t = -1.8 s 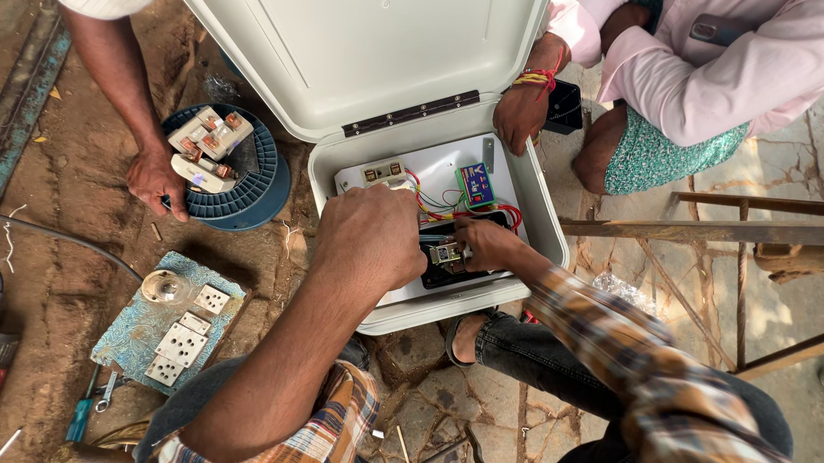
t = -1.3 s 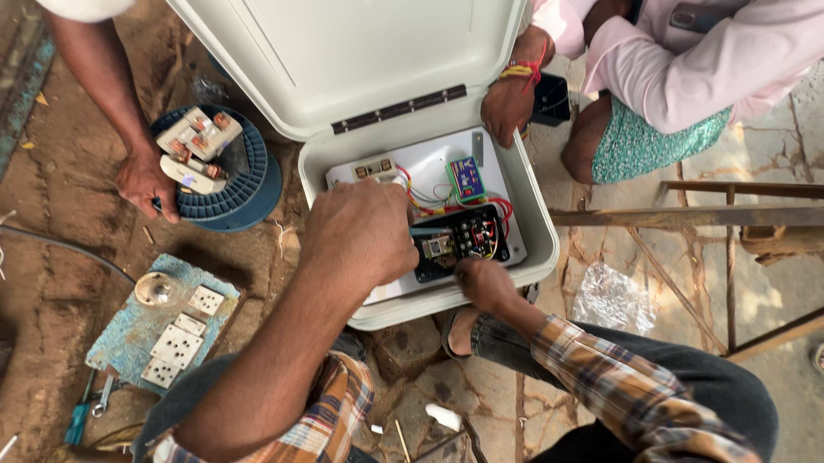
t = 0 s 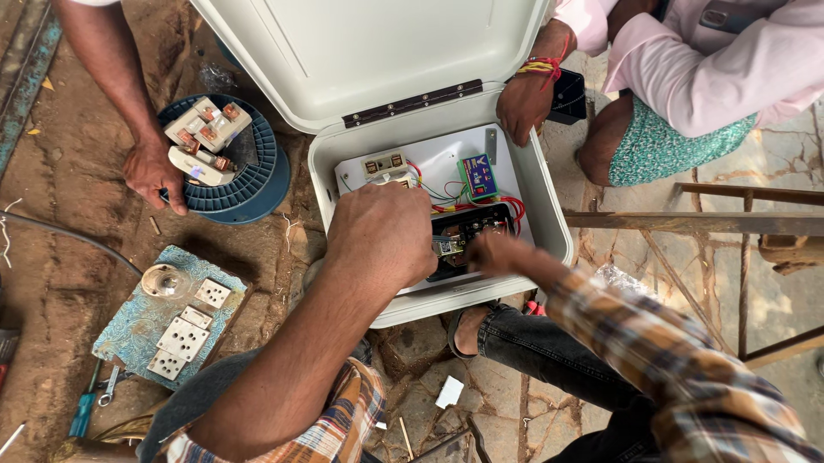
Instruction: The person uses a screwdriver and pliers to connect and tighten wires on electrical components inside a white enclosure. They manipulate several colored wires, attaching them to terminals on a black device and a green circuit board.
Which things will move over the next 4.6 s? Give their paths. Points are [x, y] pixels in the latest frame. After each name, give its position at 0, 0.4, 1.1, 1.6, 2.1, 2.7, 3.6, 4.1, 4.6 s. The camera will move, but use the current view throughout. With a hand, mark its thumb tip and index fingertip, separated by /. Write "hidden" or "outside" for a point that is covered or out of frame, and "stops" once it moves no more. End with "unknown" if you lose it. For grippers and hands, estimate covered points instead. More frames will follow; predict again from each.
teal-handled screwdriver: [442, 239] [434, 236] [422, 239] [413, 235] [420, 201] [584, 299] hidden hidden hidden
long green wire: hidden hidden hidden hidden hidden hidden [448, 162] [440, 179] [442, 177]
left hand: [409, 254]/[405, 236] [408, 250]/[407, 237] [397, 251]/[401, 239] [400, 246]/[407, 230] [439, 218]/[452, 193] [433, 208]/[430, 200] [422, 157]/[413, 158] [414, 180]/[415, 181] [401, 176]/[402, 166]
right hand: [470, 266]/[468, 267] [455, 253]/[468, 259] [458, 249]/[468, 250] [463, 246]/[470, 248] [506, 187]/[514, 168] [588, 274]/[592, 275] [553, 208]/[555, 201] [466, 179]/[464, 175] [469, 180]/[469, 177]

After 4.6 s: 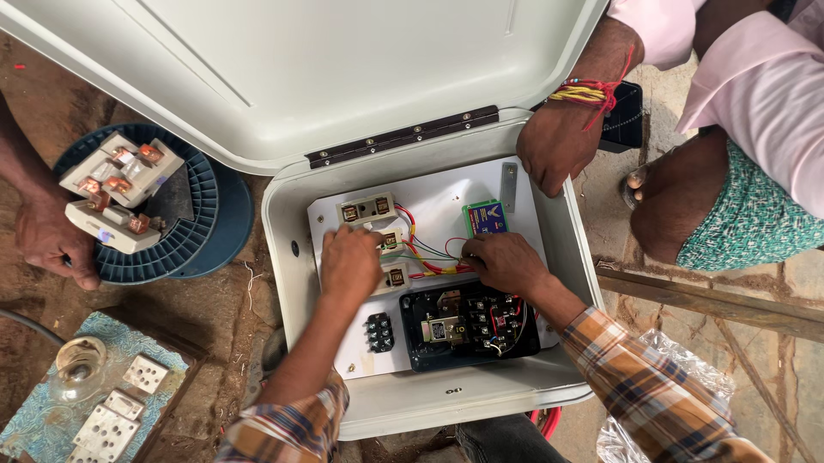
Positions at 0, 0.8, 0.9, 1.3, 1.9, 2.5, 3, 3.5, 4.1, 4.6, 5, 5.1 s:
long green wire: [431, 257] [455, 264] [459, 265] [472, 268] [536, 257] [593, 277] [600, 304] [573, 275] [635, 275] hidden hidden hidden
short green wire: hidden hidden hidden hidden hidden [569, 277] [564, 270] [560, 264] [401, 206] [387, 258] stops
left hand: [374, 258]/[377, 240] [454, 256]/[447, 246] [451, 254]/[446, 244] [451, 252]/[450, 243] [452, 250]/[453, 238] [559, 285]/[562, 277] [556, 294]/[554, 288] [567, 280]/[567, 279] [428, 222]/[429, 220] [505, 315]/[502, 303] [530, 317]/[522, 300] [529, 314]/[522, 301]
right hand: [468, 261]/[470, 255] [472, 275]/[464, 263] [474, 270]/[467, 261] [490, 284]/[492, 267] [572, 255]/[561, 253] [639, 280]/[634, 267] [630, 288]/[618, 273] [573, 294]/[578, 278] [641, 267]/[642, 259] [552, 314]/[551, 310] [561, 323]/[558, 316] [561, 323]/[559, 316]

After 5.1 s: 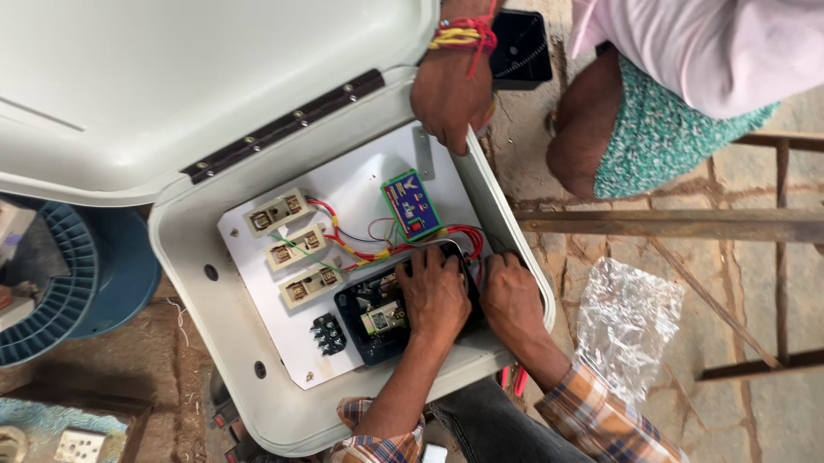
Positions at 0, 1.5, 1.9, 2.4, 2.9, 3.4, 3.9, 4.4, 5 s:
red-handled pliers: [512, 379] [512, 379] [512, 379] [512, 379] [512, 379] [512, 379] [512, 379] [528, 355] [507, 324]
long green wire: hidden hidden hidden [451, 264] [384, 275] [339, 266] [389, 268] [449, 271] [454, 254]
left hand: [462, 277]/[453, 265] [455, 278]/[451, 270] [456, 270]/[451, 265] [430, 278]/[422, 266] [308, 301]/[305, 304] [308, 277]/[319, 281] [383, 264]/[392, 260] [439, 289]/[439, 286] [470, 291]/[465, 288]
right hand: [496, 278]/[493, 272] [485, 272]/[486, 262] [482, 270]/[480, 260] [495, 283]/[483, 242] [477, 269]/[465, 238] [358, 274]/[350, 261] [572, 306]/[575, 300] [513, 370]/[530, 365] [550, 385]/[497, 329]

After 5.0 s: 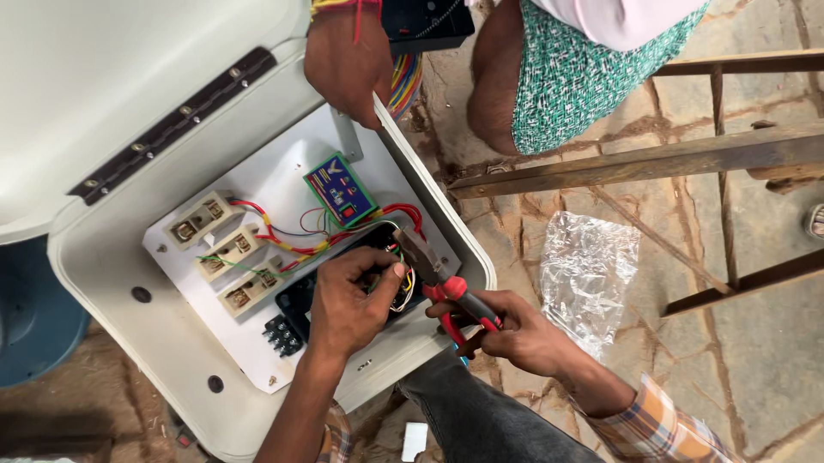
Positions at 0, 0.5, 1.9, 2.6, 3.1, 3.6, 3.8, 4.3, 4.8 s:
teal-handled screwdriver: hidden hidden hidden hidden hidden hidden hidden [424, 318] [353, 334]
red-handled pliers: [448, 293] [442, 289] [480, 350] [480, 350] [480, 350] [480, 350] [480, 350] [480, 350] hidden
long green wire: [380, 229] [373, 250] [372, 265] [362, 276] [358, 274] [343, 245] [364, 237] [349, 253] [351, 248]
left hand: [400, 266]/[398, 263] [394, 270]/[396, 276] [352, 277]/[354, 268] [352, 288]/[355, 277] [311, 266]/[308, 253] [302, 230]/[309, 214] [332, 228]/[340, 211] [316, 289]/[316, 294] [331, 281]/[331, 282]
right hand: [495, 348]/[439, 300] [488, 350]/[433, 308] [519, 300]/[530, 280] [374, 286]/[373, 274] [489, 329]/[493, 320] [481, 330]/[482, 311] [485, 328]/[487, 305] [421, 327]/[438, 318] [375, 344]/[362, 342]

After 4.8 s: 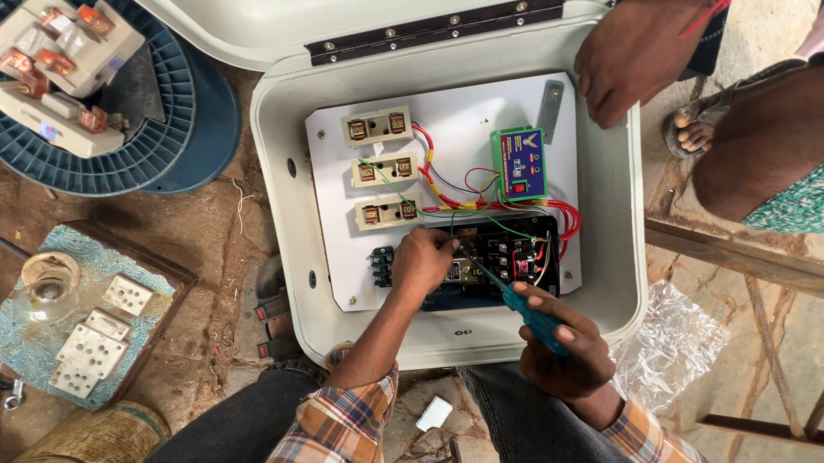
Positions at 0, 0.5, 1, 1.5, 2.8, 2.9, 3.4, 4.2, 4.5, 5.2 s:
teal-handled screwdriver: [525, 309] [501, 300] [494, 309] [483, 301] [482, 296] [487, 294] [594, 324] [462, 326] [449, 301] [453, 294]
right hand: [527, 326]/[559, 324] [507, 317]/[509, 320] [492, 337]/[494, 334] [479, 328]/[494, 322] [494, 325]/[495, 317] [494, 326]/[505, 319] [606, 340]/[654, 362] [455, 367]/[435, 346] [416, 353]/[396, 328] [406, 340]/[389, 318]

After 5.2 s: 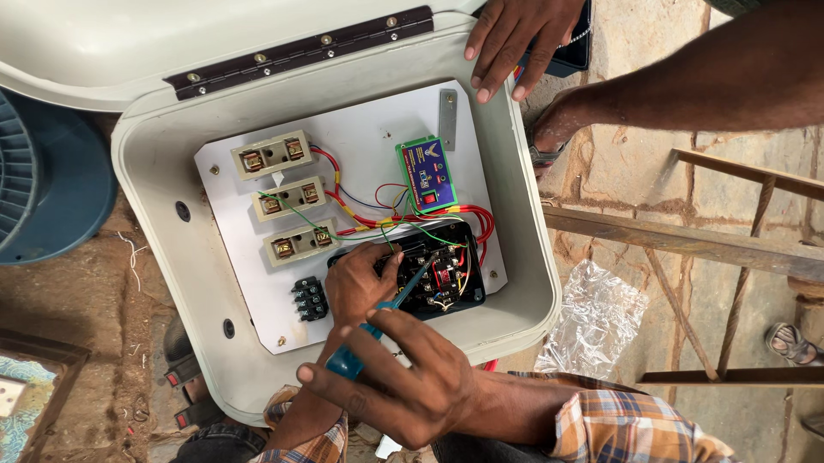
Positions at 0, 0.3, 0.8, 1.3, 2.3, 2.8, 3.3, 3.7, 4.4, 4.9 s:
teal-handled screwdriver: [373, 324] [387, 325] [380, 312] [403, 312] [430, 345] [473, 326] [477, 332] [480, 316] [488, 324] [459, 315]
long green wire: [420, 229] [421, 228] [423, 227] [430, 221] [416, 232] [416, 232] [414, 231] [407, 244] [414, 249] [418, 246]
left hand: [401, 253]/[395, 251] [400, 253]/[395, 250] [397, 253]/[390, 253] [388, 245]/[387, 244] [134, 282]/[122, 281] [307, 204]/[295, 202] [363, 232]/[359, 223] [365, 275]/[366, 262] [359, 271]/[390, 244] [365, 263]/[396, 245]
right hand: [332, 383]/[306, 366] [343, 385]/[326, 373] [362, 391]/[340, 359] [358, 373]/[340, 359] [411, 373]/[404, 363] [457, 359]/[478, 362] [466, 375]/[488, 383] [470, 338]/[504, 357] [488, 329]/[525, 350] [457, 317]/[492, 335]

